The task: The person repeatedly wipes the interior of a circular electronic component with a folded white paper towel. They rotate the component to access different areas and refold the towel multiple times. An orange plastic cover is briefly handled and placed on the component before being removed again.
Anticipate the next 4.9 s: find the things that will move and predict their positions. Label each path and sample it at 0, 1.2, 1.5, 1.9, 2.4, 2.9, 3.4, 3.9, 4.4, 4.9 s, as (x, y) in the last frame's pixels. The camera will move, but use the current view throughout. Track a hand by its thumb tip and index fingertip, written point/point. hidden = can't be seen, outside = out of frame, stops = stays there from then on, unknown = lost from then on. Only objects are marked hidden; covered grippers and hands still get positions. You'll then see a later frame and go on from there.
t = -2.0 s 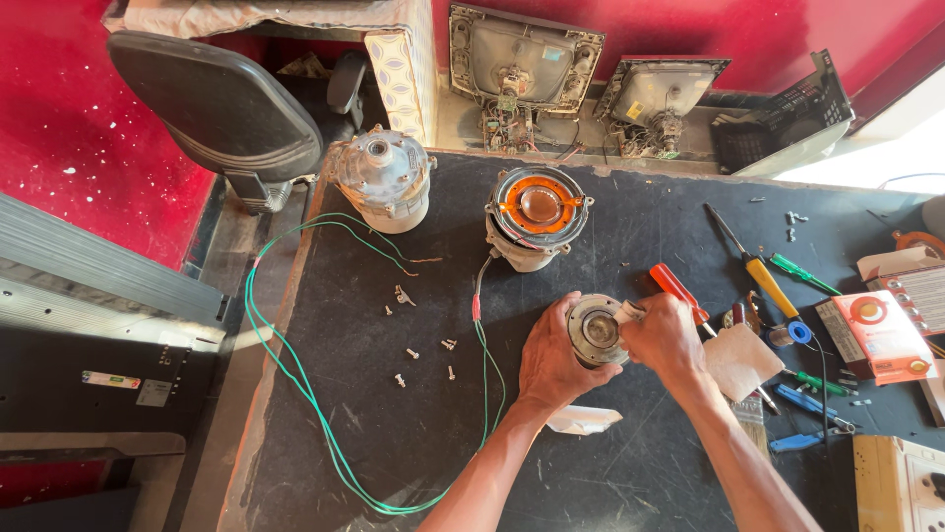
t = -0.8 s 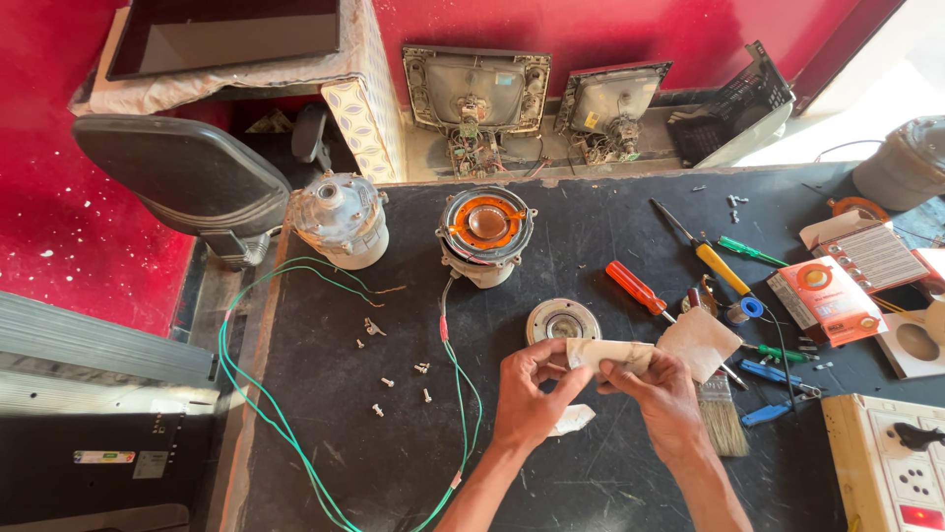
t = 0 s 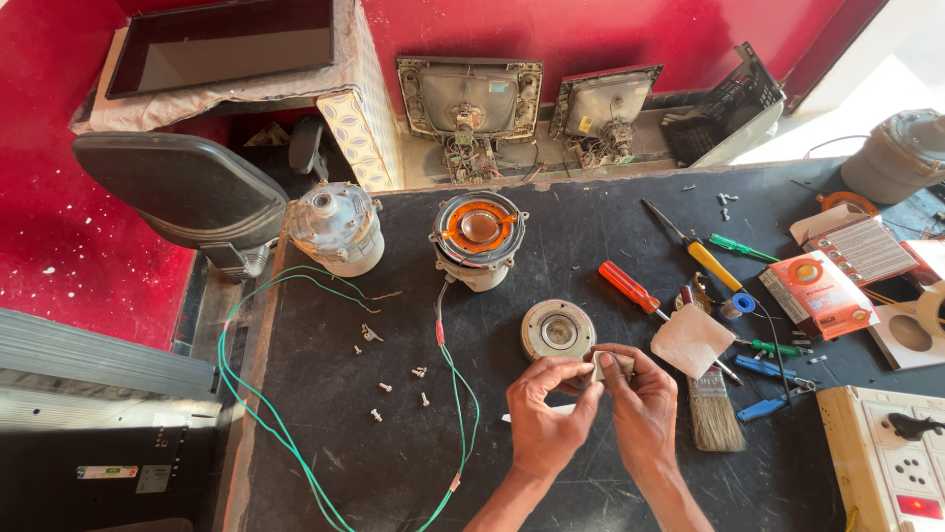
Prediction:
small folded soiled paper: (608, 365) (595, 395) (593, 394) (592, 383) (621, 357) (592, 318) (574, 321) (569, 315) (570, 313) (559, 315)
torn white paper scrap: hidden hidden hidden hidden (568, 420) (570, 450) stops
left hand: (597, 382)/(593, 367) (564, 397)/(573, 386) (565, 394)/(573, 386) (578, 401)/(571, 384) (582, 440)/(573, 405) (569, 380)/(524, 302) stops
right hand: (603, 357)/(594, 351) (580, 390)/(578, 385) (584, 381)/(580, 375) (594, 382)/(588, 381) (631, 356)/(623, 353) (586, 321)/(587, 307) (582, 316)/(577, 306) (572, 316)/(569, 309) (575, 320)/(568, 309) (564, 320)/(559, 312)

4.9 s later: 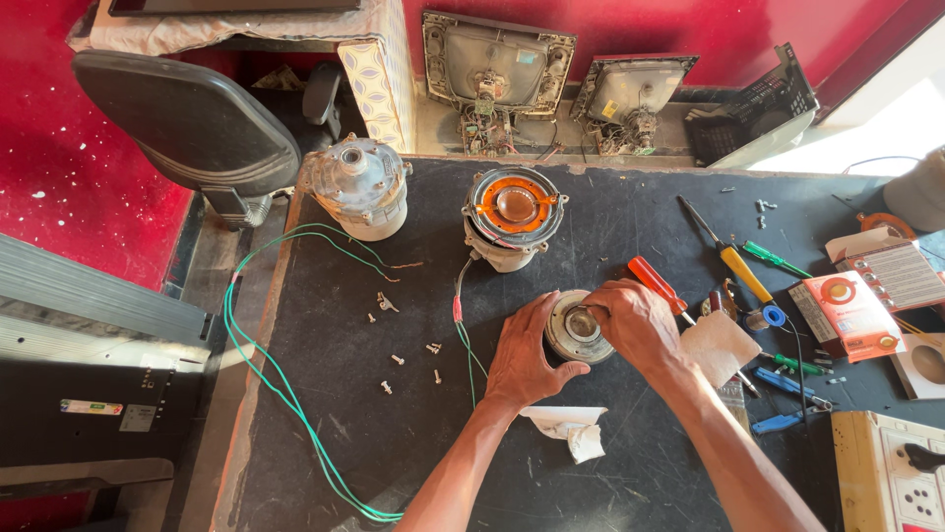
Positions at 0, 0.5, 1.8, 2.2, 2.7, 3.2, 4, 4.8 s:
left hand: (585, 372)/(555, 292) (586, 373)/(553, 292) (592, 370)/(554, 294) (590, 372)/(554, 295) (591, 373)/(553, 294) (591, 374)/(554, 296) (604, 366)/(564, 287) (603, 368)/(564, 287)
right hand: (594, 312)/(589, 303) (603, 308)/(596, 299) (616, 344)/(611, 336) (585, 338)/(583, 331) (600, 331)/(574, 318) (589, 330)/(589, 319) (600, 323)/(584, 309) (629, 323)/(602, 301)

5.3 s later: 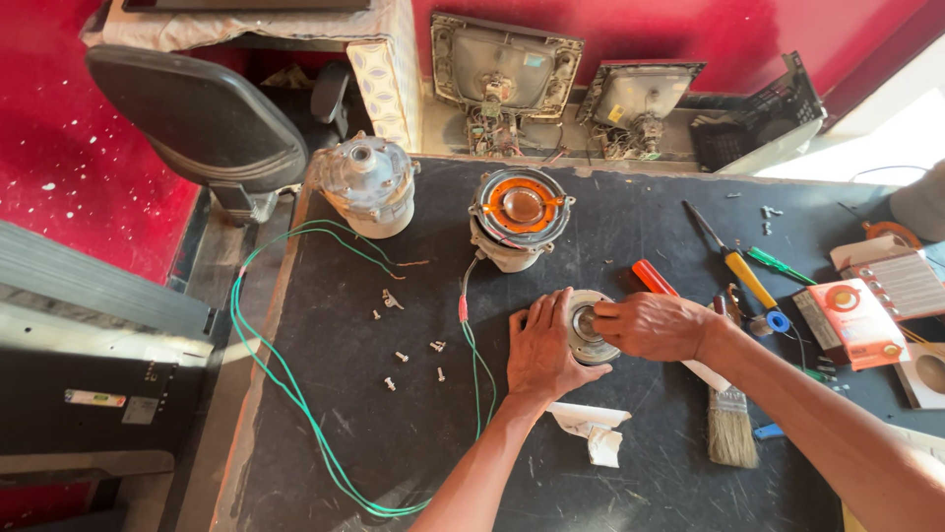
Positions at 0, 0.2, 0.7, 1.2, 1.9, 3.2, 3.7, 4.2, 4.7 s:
small folded soiled paper: hidden hidden (581, 314) (589, 313) (601, 312) (662, 363) stops
folded white paper towel: (586, 418) (586, 418) (586, 418) (586, 418) (586, 418) (586, 418) (613, 420) (621, 412) (629, 402)
left hand: (605, 370)/(567, 288) (603, 371)/(566, 289) (605, 370)/(567, 288) (607, 369)/(568, 287) (604, 371)/(567, 288) (602, 376)/(562, 289) (581, 398)/(586, 349) (579, 386)/(573, 350) (595, 405)/(585, 359)
right hand: (627, 342)/(624, 335) (612, 351)/(609, 342) (578, 313)/(579, 311) (595, 335)/(590, 327) (613, 317)/(611, 314) (672, 379)/(684, 363) (609, 421)/(604, 395) (600, 422)/(615, 375) (621, 398)/(624, 371)

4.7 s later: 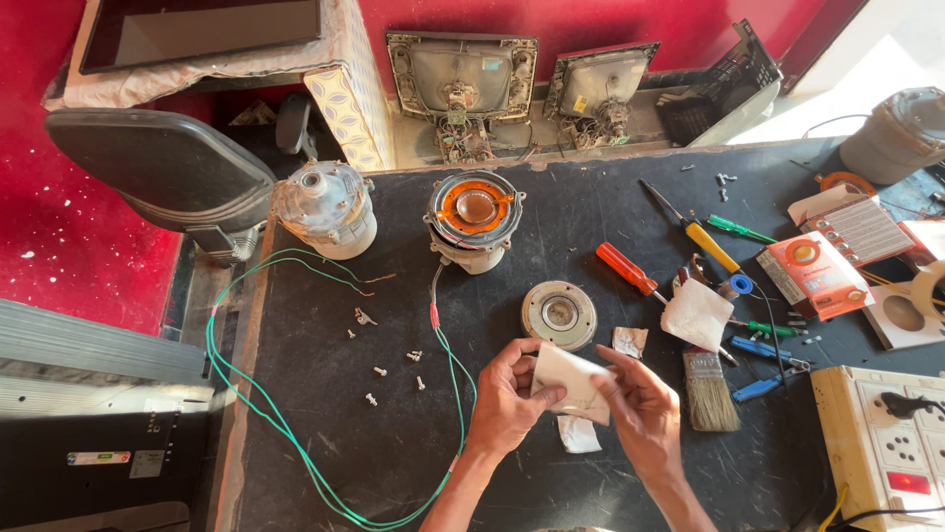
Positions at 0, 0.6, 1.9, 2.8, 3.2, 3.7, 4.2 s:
left hand: (568, 391)/(554, 347) (542, 397)/(561, 374) (549, 373)/(541, 348) (561, 384)/(557, 360) (564, 382)/(562, 375) (560, 384)/(562, 382) (541, 360)/(530, 350)
right hand: (593, 381)/(595, 354) (593, 394)/(581, 370) (607, 380)/(606, 366) (584, 380)/(585, 370) (574, 384)/(573, 376) (576, 382)/(571, 383) (591, 372)/(573, 368)

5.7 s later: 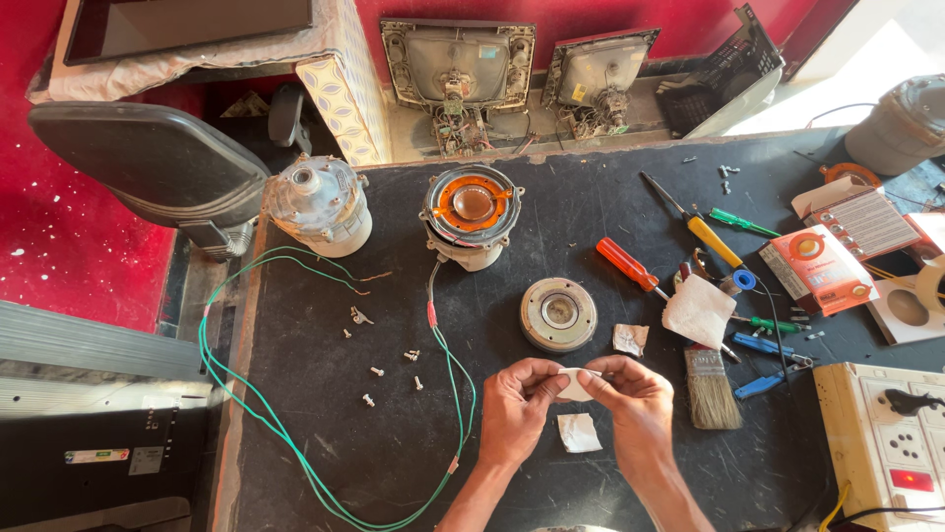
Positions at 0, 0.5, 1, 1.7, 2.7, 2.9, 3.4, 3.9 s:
folded white paper towel: (574, 384) (570, 390) (586, 381) (600, 335) (562, 297) (564, 296) (553, 297) (543, 297)
left hand: (568, 375)/(568, 373) (564, 373)/(563, 374) (581, 389)/(549, 359) (567, 364)/(534, 321) (582, 355)/(525, 276) stops
right hand: (581, 376)/(582, 369) (572, 383)/(567, 375) (580, 375)/(579, 368) (599, 324)/(595, 318) (571, 297)/(560, 287) (572, 296)/(563, 286) (565, 298)/(557, 291) (562, 302)/(550, 297)

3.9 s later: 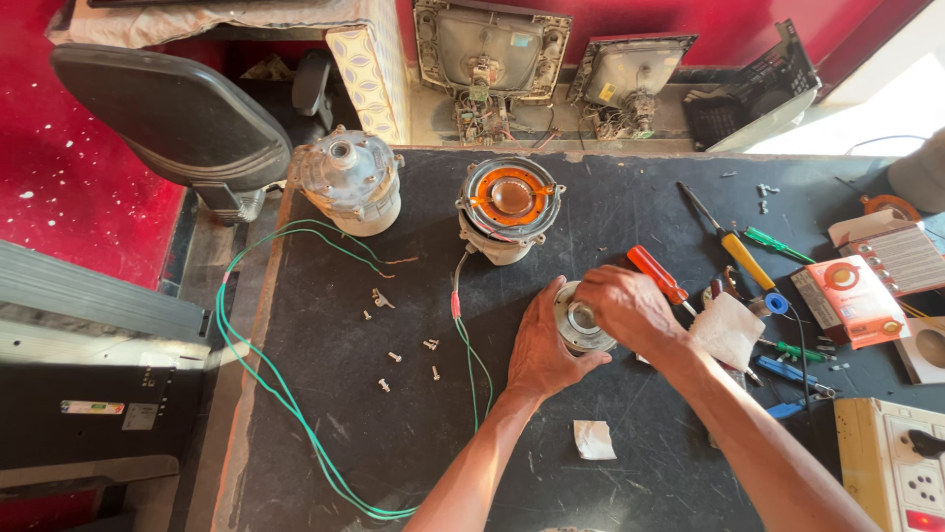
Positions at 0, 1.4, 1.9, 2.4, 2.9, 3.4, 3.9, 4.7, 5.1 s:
folded white paper towel: (573, 300) hidden (590, 326) (575, 304) (583, 304) (592, 304) (600, 305) hidden hidden
right hand: (592, 307)/(579, 300) (612, 350)/(606, 338) (586, 334)/(583, 322) (572, 309)/(575, 304) (590, 330)/(582, 322) (603, 314)/(593, 304) (604, 311)/(605, 303) (616, 345)/(607, 333) (587, 337)/(587, 330)

